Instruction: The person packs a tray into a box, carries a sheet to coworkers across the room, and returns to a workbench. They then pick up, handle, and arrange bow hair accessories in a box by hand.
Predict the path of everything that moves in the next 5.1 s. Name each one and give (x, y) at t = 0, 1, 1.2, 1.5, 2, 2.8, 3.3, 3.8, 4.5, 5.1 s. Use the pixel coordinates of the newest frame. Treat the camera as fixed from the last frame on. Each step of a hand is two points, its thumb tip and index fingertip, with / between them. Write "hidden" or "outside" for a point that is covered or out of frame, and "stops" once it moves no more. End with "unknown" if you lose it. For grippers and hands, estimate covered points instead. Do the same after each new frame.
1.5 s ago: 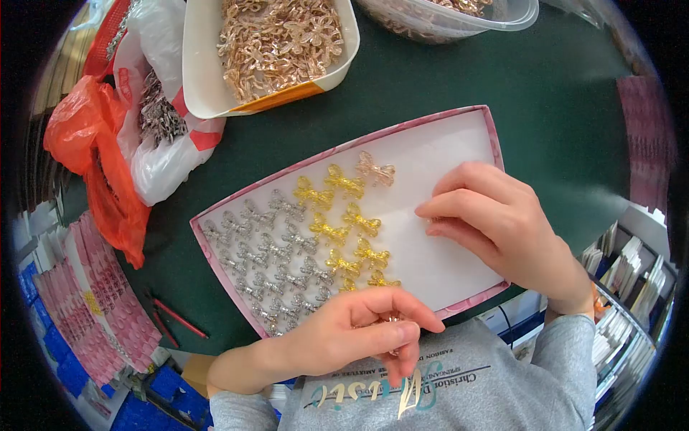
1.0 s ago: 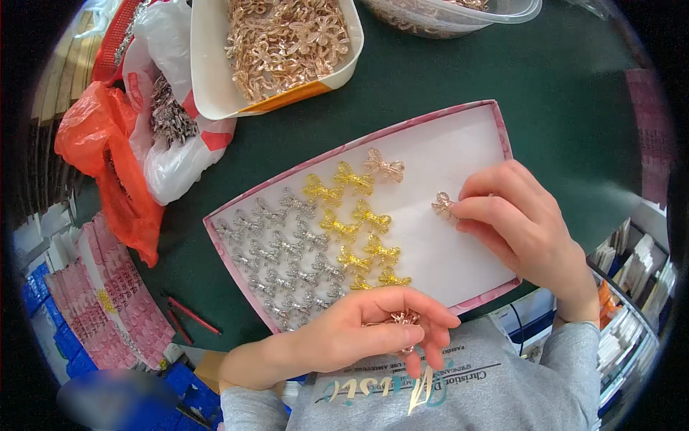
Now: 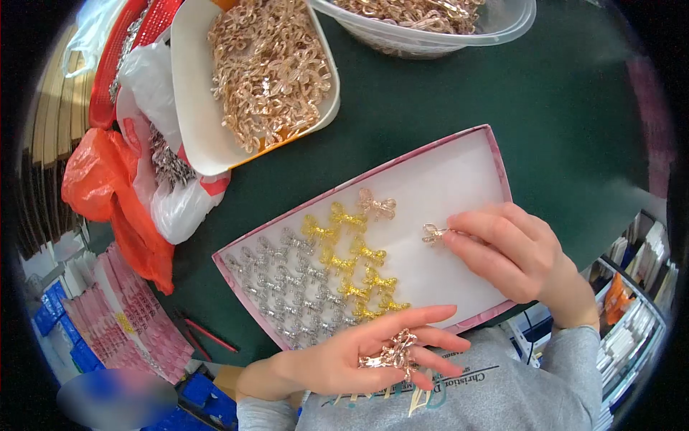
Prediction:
rose gold bow hair clip: (435, 233) (445, 244) (457, 253) (466, 258) (463, 255) (416, 282) (355, 311) (342, 289) (335, 272) (333, 278)
bunch of rose gold bow clips: (394, 353) (400, 343) (355, 322) (353, 277) (361, 265) (316, 306) (310, 316) (297, 298) (294, 284) (293, 288)
left hand: (415, 374)/(449, 306) (398, 328)/(426, 344) (363, 317)/(385, 322) (353, 259)/(364, 212) (354, 251)/(373, 200) (343, 313)/(357, 275) (347, 326)/(347, 285) (328, 311)/(334, 270) (321, 294)/(322, 253) (321, 299)/(324, 263)
right hand: (480, 259)/(465, 233) (488, 275)/(481, 250) (491, 285)/(484, 264) (483, 301)/(486, 275) (482, 295)/(482, 270) (449, 285)/(448, 286) (397, 316)/(379, 331) (394, 243)/(383, 224) (394, 231)/(386, 218) (394, 229)/(382, 217)

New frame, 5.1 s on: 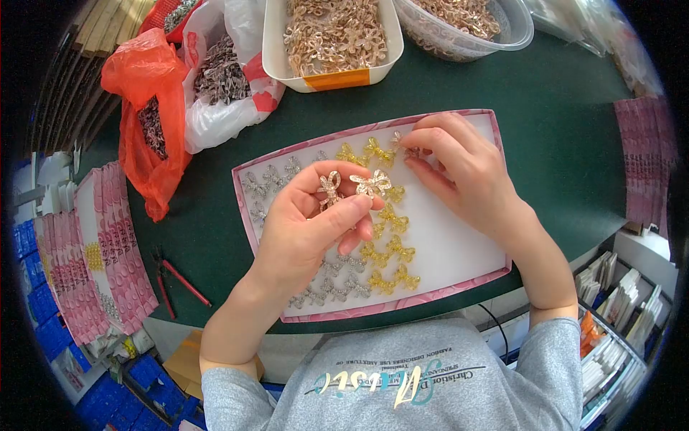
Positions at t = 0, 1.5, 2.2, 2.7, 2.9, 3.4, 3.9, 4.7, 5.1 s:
rose gold bow hair clip: (370, 184) (359, 179) (455, 196) (448, 171) (440, 182) (439, 176) (430, 172) (430, 175) (427, 162)
rose gold bow hair clip: (405, 145) (415, 136) (533, 148) stops
bunch of rose gold bow clips: (329, 190) (318, 189) (395, 201) (358, 185) (366, 201) (373, 188) (368, 188) (373, 196) (368, 175)
left hand: (358, 199)/(362, 174) (348, 198)/(352, 168) (436, 227)/(443, 181) (413, 201)/(409, 138) (421, 211)/(431, 156) (416, 197)/(424, 146) (412, 193)/(414, 149) (422, 201)/(422, 159) (404, 179)/(408, 138)
right hand: (419, 164)/(416, 145) (430, 147)/(427, 121) (507, 209)/(515, 147) (489, 190)/(469, 149) (472, 192)/(451, 152) (469, 193)/(454, 151) (455, 184)/(439, 149) (448, 185)/(430, 153) (456, 180)/(442, 143)

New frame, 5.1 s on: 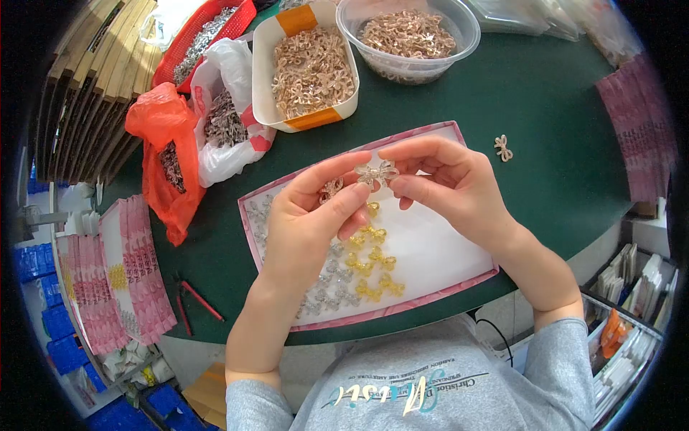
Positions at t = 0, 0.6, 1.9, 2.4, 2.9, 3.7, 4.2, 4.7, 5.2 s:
rose gold bow hair clip: (376, 173) (375, 173) (385, 184) (386, 186) (390, 188) (375, 171) stops
bunch of rose gold bow clips: (331, 191) (331, 188) (337, 206) (338, 210) (342, 214) (333, 185) stops
left hand: (358, 190)/(362, 158) (358, 187)/(363, 155) (378, 205)/(374, 176) (379, 206)/(373, 176) (383, 212)/(380, 183) (357, 183)/(364, 154) stops
right hand: (401, 185)/(385, 156) (399, 184)/(385, 157) (401, 179)/(383, 171) (402, 183)/(381, 171) (400, 189)/(384, 173) (403, 172)/(384, 157) stops

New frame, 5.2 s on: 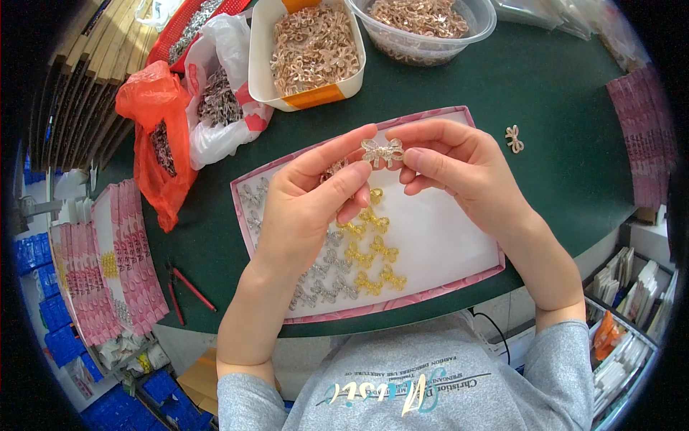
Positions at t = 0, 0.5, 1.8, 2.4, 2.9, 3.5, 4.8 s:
rose gold bow hair clip: (382, 153) (383, 152) (377, 146) (208, 213) stops
rose gold bow hair clip: (515, 139) (515, 139) (515, 139) (512, 137) (360, 171) (339, 175) (340, 176)
bunch of rose gold bow clips: (334, 170) (334, 171) (328, 165) (192, 232) (284, 194) (295, 192) (298, 189)
left hand: (360, 170)/(365, 132) (361, 167)/(366, 129) (353, 163)/(357, 132) (202, 225)/(199, 212) (309, 203)/(308, 142) (326, 197)/(330, 159) (321, 191)/(327, 156)
right hand: (417, 154)/(392, 139) (416, 153)/(395, 136) (428, 140)/(400, 130) (517, 151)/(525, 140) (386, 165)/(374, 157) (369, 172)/(342, 155) (372, 184)/(349, 160)

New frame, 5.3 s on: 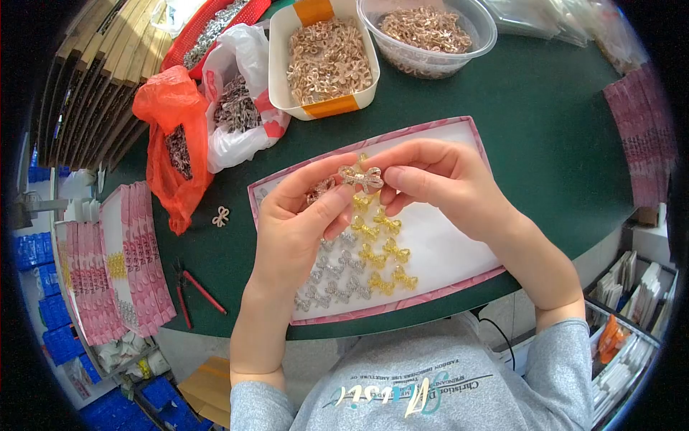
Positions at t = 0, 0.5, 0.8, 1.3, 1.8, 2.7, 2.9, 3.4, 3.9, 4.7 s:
rose gold bow hair clip: (361, 178) (362, 178) (363, 178) (364, 178) (368, 174) (366, 177) (366, 178) (226, 246) (226, 221) (226, 221)
bunch of rose gold bow clips: (320, 191) (317, 193) (314, 195) (316, 195) (322, 194) (322, 193) (322, 194) (210, 266) (317, 215) (360, 207)
left hand: (344, 192)/(350, 159) (344, 194)/(350, 158) (345, 197)/(350, 160) (346, 195)/(350, 160) (348, 196)/(350, 154) (347, 194)/(351, 160) (348, 193)/(351, 161) (221, 256)/(217, 240) (287, 164)/(339, 152) (355, 169)/(371, 141)
right hand: (393, 174)/(368, 164) (393, 175)/(371, 166) (393, 175)/(371, 166) (389, 175)/(370, 168) (395, 167)/(373, 163) (394, 169)/(371, 165) (394, 169)/(371, 165) (408, 150)/(386, 147) (392, 191)/(380, 164) (401, 171)/(387, 138)

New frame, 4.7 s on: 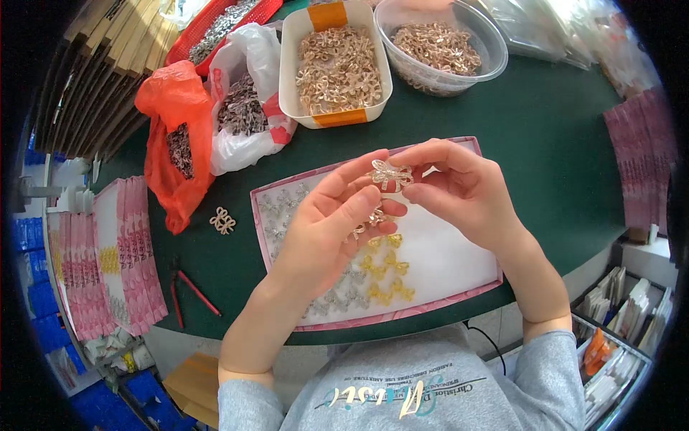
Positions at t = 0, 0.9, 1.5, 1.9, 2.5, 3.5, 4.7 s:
bunch of rose gold bow clips: (368, 222) (353, 207) (350, 206) (350, 207) (351, 206) (347, 201) (341, 202)
right hand: (411, 191)/(400, 158) (412, 189)/(398, 160) (411, 190)/(396, 158) (411, 191)/(395, 158) (411, 189)/(396, 160) (412, 191)/(398, 153) (412, 192)/(409, 144)

